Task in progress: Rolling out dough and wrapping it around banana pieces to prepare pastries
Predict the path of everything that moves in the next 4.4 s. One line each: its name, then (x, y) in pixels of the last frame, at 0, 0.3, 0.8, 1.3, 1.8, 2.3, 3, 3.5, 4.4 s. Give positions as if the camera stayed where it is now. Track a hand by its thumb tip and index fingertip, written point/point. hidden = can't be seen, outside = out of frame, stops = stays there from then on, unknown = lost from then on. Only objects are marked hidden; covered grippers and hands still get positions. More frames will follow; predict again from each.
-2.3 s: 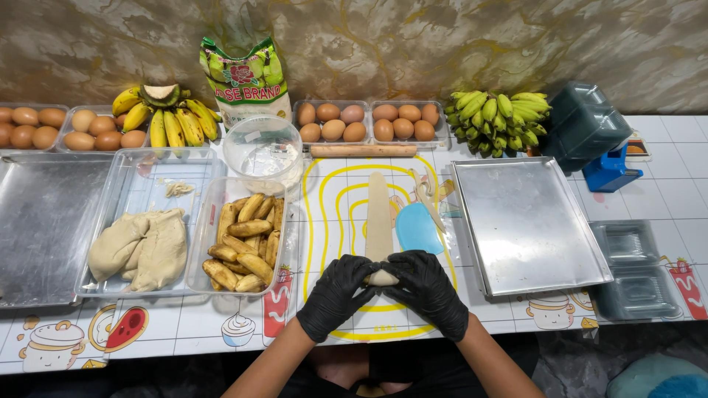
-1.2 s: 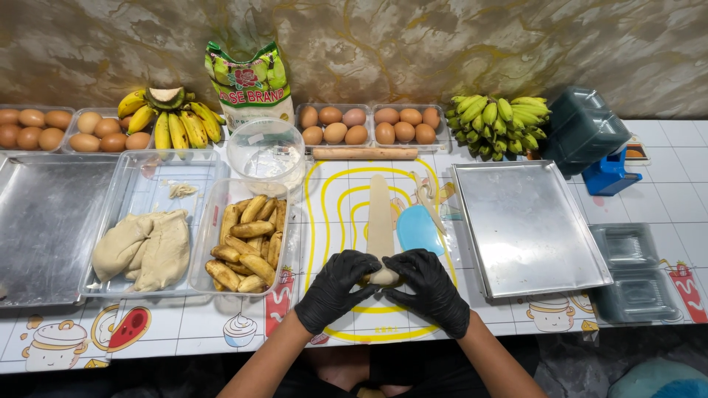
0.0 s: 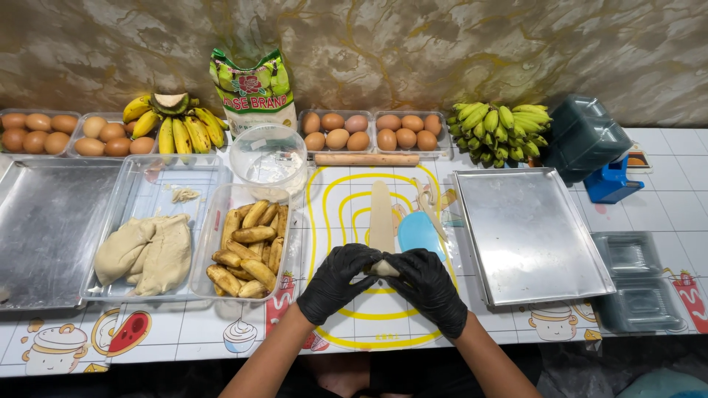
dough-wrapped banana piece: (384, 268) (384, 263) (383, 254) (384, 251) (384, 248) (385, 240) (384, 233) stops
left hand: (380, 277)/(378, 256) (379, 270)/(378, 249) (377, 265)/(376, 247) (368, 255)/(370, 248) (375, 257)/(377, 239) (374, 245)/(377, 230) (380, 245)/(380, 220) (376, 241)/(378, 221) (377, 235)/(379, 219)
right hand: (386, 276)/(388, 257) (386, 274)/(387, 254) (383, 265)/(387, 245) (387, 261)/(387, 242) (383, 262)/(389, 239) (387, 256)/(389, 226) (388, 245)/(389, 221) (391, 243)/(388, 217) (384, 249)/(386, 216)

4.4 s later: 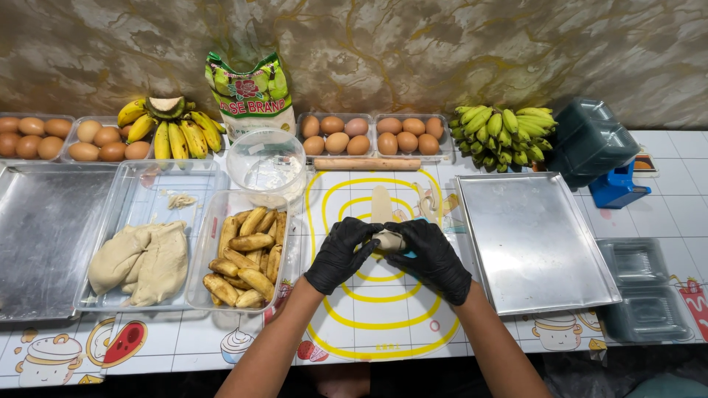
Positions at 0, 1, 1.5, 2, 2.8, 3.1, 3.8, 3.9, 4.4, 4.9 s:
dough-wrapped banana piece: (387, 239) (387, 231) (386, 226) (386, 225) (387, 224) (388, 223) (386, 224) (386, 226) (383, 222) (382, 219)
left hand: (378, 245)/(380, 228) (373, 238)/(378, 220) (369, 239)/(375, 217) (370, 237)/(372, 224) (382, 249)/(370, 216) (376, 238)/(378, 213) (384, 238)/(380, 216) (384, 239)/(379, 217) (385, 239)/(376, 213) (384, 232)/(373, 209)
right hand: (386, 259)/(388, 225) (388, 249)/(387, 217) (387, 243)/(390, 219) (389, 241)/(388, 210) (386, 239)/(390, 215) (384, 237)/(389, 213) (388, 240)/(385, 211) (389, 239)/(387, 212) (385, 235)/(382, 208) (384, 227)/(379, 207)

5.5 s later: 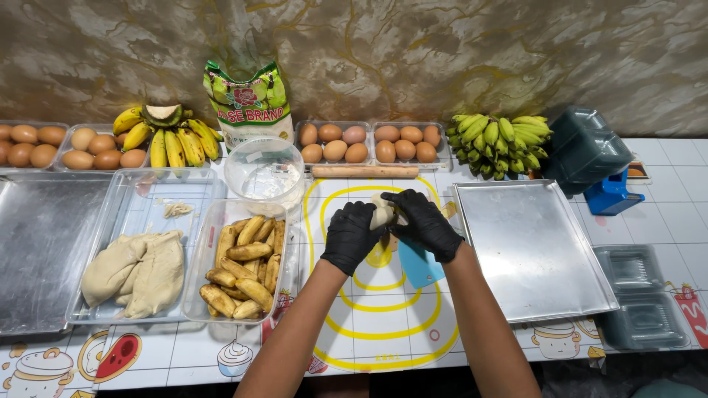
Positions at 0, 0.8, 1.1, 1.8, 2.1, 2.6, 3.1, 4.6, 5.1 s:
dough-wrapped banana piece: (381, 214) (371, 202) (376, 202) (383, 199) (383, 200) (389, 205) stops
left hand: (382, 228)/(371, 209) (360, 195)/(361, 213) (359, 196)/(364, 210) (368, 195)/(368, 187) (372, 200)/(368, 190) (385, 214)/(383, 205) (387, 210)/(384, 201) (379, 199)/(382, 192) (397, 211)/(388, 193)
right hand: (388, 227)/(383, 196) (374, 215)/(381, 189) (377, 213)/(385, 200) (410, 188)/(411, 183) (416, 186)/(416, 181) (409, 186)/(411, 181) (403, 187)/(406, 185) (404, 189)/(407, 189) (409, 186)/(410, 186)

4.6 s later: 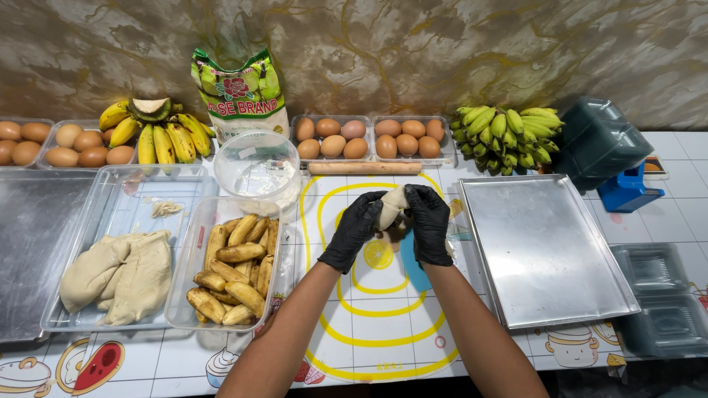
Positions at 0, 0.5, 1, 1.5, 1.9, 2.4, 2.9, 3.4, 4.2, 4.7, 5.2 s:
dough-wrapped banana piece: (391, 207) (392, 207) (395, 203) (388, 200) (388, 200) (391, 204) (379, 195) (375, 196) (377, 212) (377, 226) (379, 208)
left hand: (380, 199)/(384, 192) (399, 212)/(390, 193) (392, 208)/(386, 190) (388, 212)/(372, 189) (392, 210)/(375, 188) (388, 203)/(384, 186) (381, 197)/(374, 179) (367, 196)/(368, 184) (391, 233)/(382, 202) (380, 213)/(386, 224) (371, 202)/(378, 187)
right hand: (406, 188)/(410, 189) (412, 186)/(413, 185) (418, 185)/(413, 182) (409, 190)/(411, 190) (406, 190)/(411, 188) (404, 186)/(409, 186) (411, 193)/(404, 179) (386, 206)/(385, 184) (381, 204)/(384, 185) (385, 201)/(382, 193) (387, 199)/(392, 177)

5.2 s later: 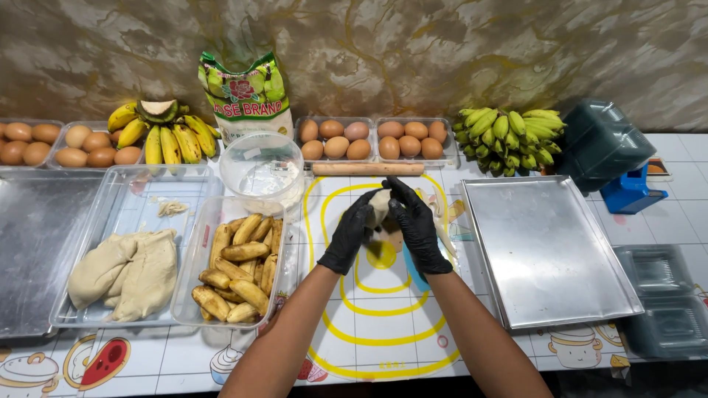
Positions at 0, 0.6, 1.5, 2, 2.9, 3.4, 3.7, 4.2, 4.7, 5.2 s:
dough-wrapped banana piece: (379, 207) (387, 200) (382, 196) (380, 200) (494, 192) (490, 189) stops
thin dough trimmings: (438, 221) (438, 221) (438, 221) (438, 221) (438, 221) (438, 221) (438, 221) (438, 221) (432, 220) (413, 196)
left hand: (372, 202)/(379, 187) (385, 207)/(379, 187) (372, 194)/(368, 180) (365, 190)/(368, 200) (363, 195)/(371, 218) (363, 195)/(373, 216) (362, 196)/(373, 217) (366, 198)/(372, 214) (369, 198)/(377, 200) (376, 204)/(378, 197)
right hand: (388, 198)/(392, 176) (389, 194)/(396, 178) (404, 186)/(399, 177) (381, 213)/(393, 181) (493, 209)/(500, 180) (483, 199)/(488, 177) (480, 201)/(490, 175) (466, 219)/(466, 209) (430, 219)/(423, 207) (412, 225)/(413, 198)

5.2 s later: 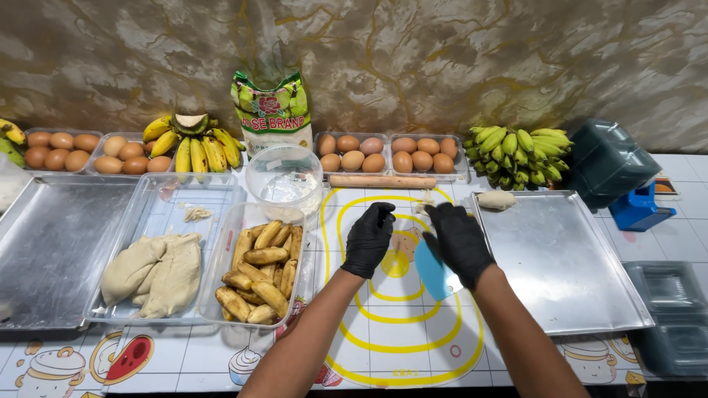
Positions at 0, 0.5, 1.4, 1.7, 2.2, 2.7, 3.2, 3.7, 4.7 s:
blue plastic dough scraper: (436, 269) (426, 260) (421, 262) (422, 261) (423, 261) (424, 262) (424, 263) (419, 265) (317, 237)
large lump of dough: (153, 273) (153, 273) (165, 274) (164, 274) (167, 273) (174, 268) (175, 268) (173, 268) (165, 266)
left hand: (391, 214)/(393, 207) (317, 228)/(329, 212) (148, 295)/(133, 247) (144, 279)/(137, 254) (160, 271)/(135, 241) (159, 235)/(160, 231) (174, 242)/(175, 230) (184, 235)/(180, 232) (173, 213)/(176, 212)
right hand: (425, 236)/(426, 210) (416, 267)/(420, 243) (416, 268)/(421, 247) (416, 268)/(422, 246) (413, 269)/(435, 240) (408, 275)/(435, 239) (408, 278)/(439, 232) (405, 277)/(430, 236) (334, 225)/(333, 212)

